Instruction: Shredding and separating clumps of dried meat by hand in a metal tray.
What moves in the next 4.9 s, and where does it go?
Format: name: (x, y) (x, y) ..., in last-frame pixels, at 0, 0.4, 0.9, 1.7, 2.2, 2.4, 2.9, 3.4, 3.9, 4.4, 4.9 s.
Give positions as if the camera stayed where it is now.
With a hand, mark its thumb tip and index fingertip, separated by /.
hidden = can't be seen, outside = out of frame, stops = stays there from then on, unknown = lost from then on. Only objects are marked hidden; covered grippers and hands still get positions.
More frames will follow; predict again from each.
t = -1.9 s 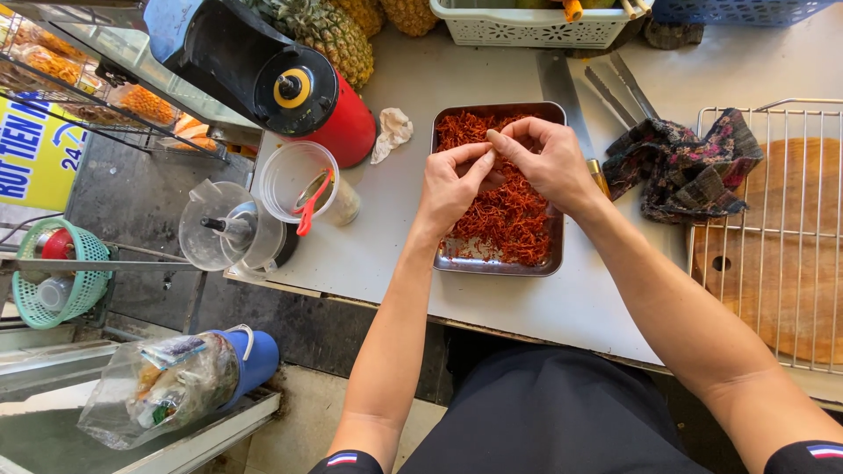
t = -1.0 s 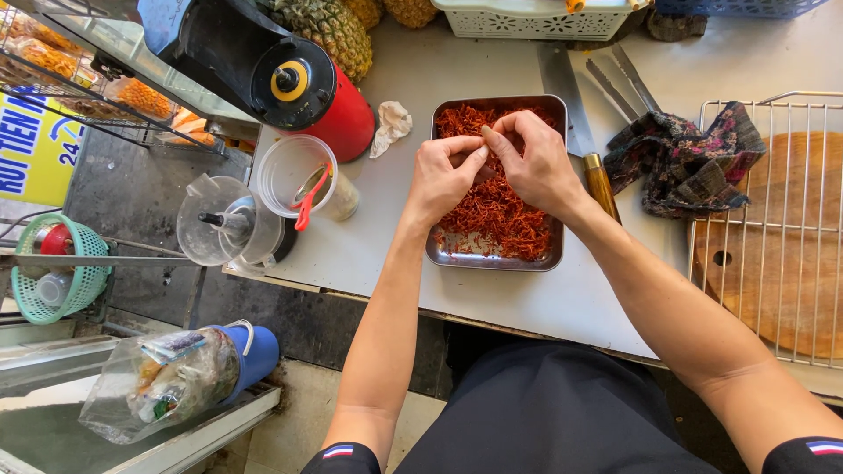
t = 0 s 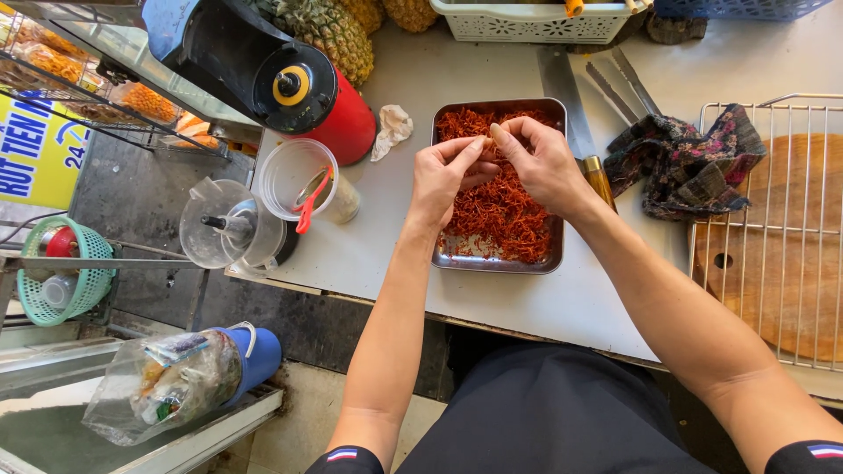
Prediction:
pile of red shredded dried meat: (499, 198) (499, 198) (499, 198) (499, 198) (499, 198) (499, 198) (499, 198) (499, 198) (479, 185) (414, 190) (419, 198)
small piece of dried meat: (489, 137) (490, 139) (480, 134) (493, 142) (482, 129) (479, 133) (488, 130) (459, 138) (442, 175) (425, 182) hidden
left hand: (477, 141)/(487, 139) (486, 146)/(496, 139) (461, 135)/(472, 130) (487, 148)/(495, 144) (478, 131)/(481, 146) (478, 139)/(480, 165) (482, 132)/(492, 150) (457, 140)/(464, 158) (439, 180)/(436, 174) (424, 189)/(424, 182) (445, 186)/(445, 159)
right hand: (496, 133)/(494, 139) (494, 135)/(500, 133) (503, 133)/(503, 137) (499, 137)/(504, 133) (507, 123)/(505, 130) (510, 122)/(512, 130) (495, 141)/(484, 149) (513, 139)/(514, 135) (475, 185)/(476, 172) (483, 206)/(473, 192) (500, 186)/(500, 165)

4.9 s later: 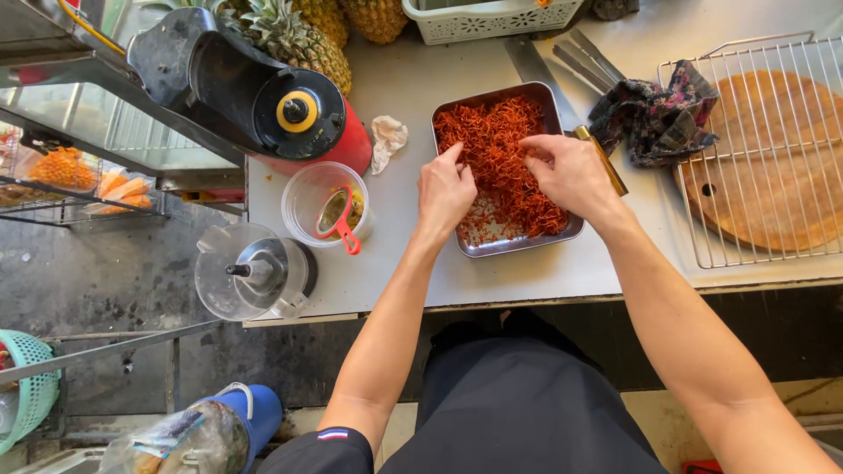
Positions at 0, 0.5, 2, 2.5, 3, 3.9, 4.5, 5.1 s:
pile of red shredded dried meat: (501, 158) (506, 153) (541, 138) (540, 144) (541, 145) (526, 158) (538, 145) (537, 154)
left hand: (465, 168)/(460, 142) (482, 166)/(470, 139) (502, 144)/(492, 108) (524, 165)/(519, 98) (499, 136)/(504, 110) (495, 183)/(497, 126) (511, 149)/(505, 116) (494, 133)/(492, 114)
right hand: (527, 157)/(522, 139) (526, 170)/(519, 140) (549, 134)/(540, 99) (537, 139)/(531, 120) (543, 122)/(544, 107) (514, 187)/(511, 118) (535, 143)/(526, 111) (539, 124)/(532, 101)

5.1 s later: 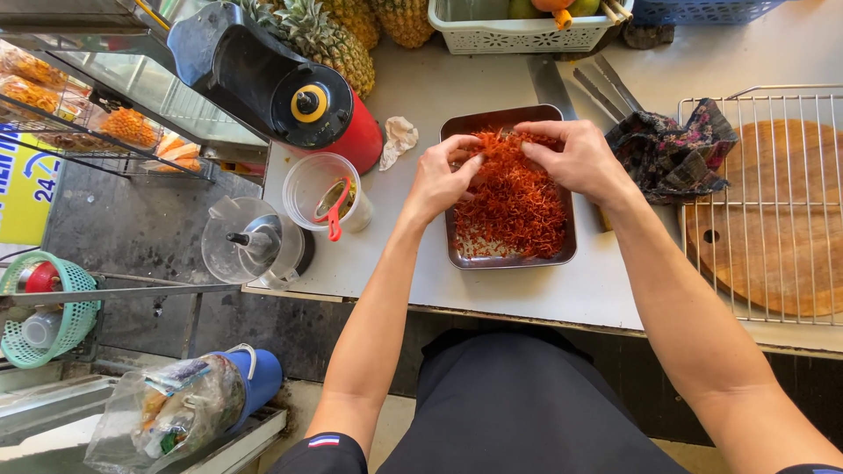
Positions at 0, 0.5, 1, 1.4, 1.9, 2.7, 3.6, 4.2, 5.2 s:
left hand: (480, 159)/(481, 139) (496, 170)/(493, 152) (472, 165)/(472, 154) (484, 194)/(468, 160) (487, 179)/(488, 152) (485, 163)/(487, 145) (491, 190)/(482, 151) (496, 219)/(486, 167) (506, 248)/(482, 187)
right hand: (524, 153)/(520, 130) (502, 158)/(507, 133) (523, 154)/(517, 125) (513, 162)/(521, 134) (500, 182)/(493, 147) (524, 152)/(516, 128) (519, 176)/(524, 136) (524, 217)/(519, 170) (521, 254)/(544, 185)

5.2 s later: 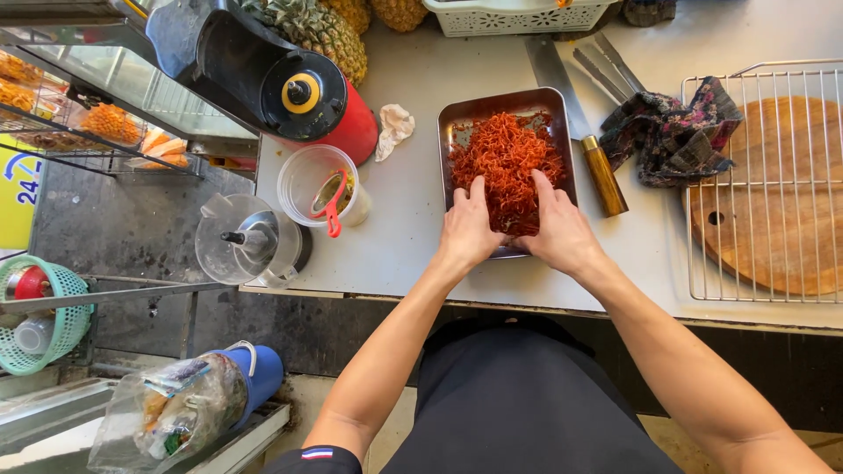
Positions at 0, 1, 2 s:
left hand: (502, 237)/(476, 175) (485, 191)/(480, 160) (469, 203)/(437, 161)
right hand: (517, 243)/(539, 171) (517, 192)/(520, 150) (566, 198)/(574, 171)

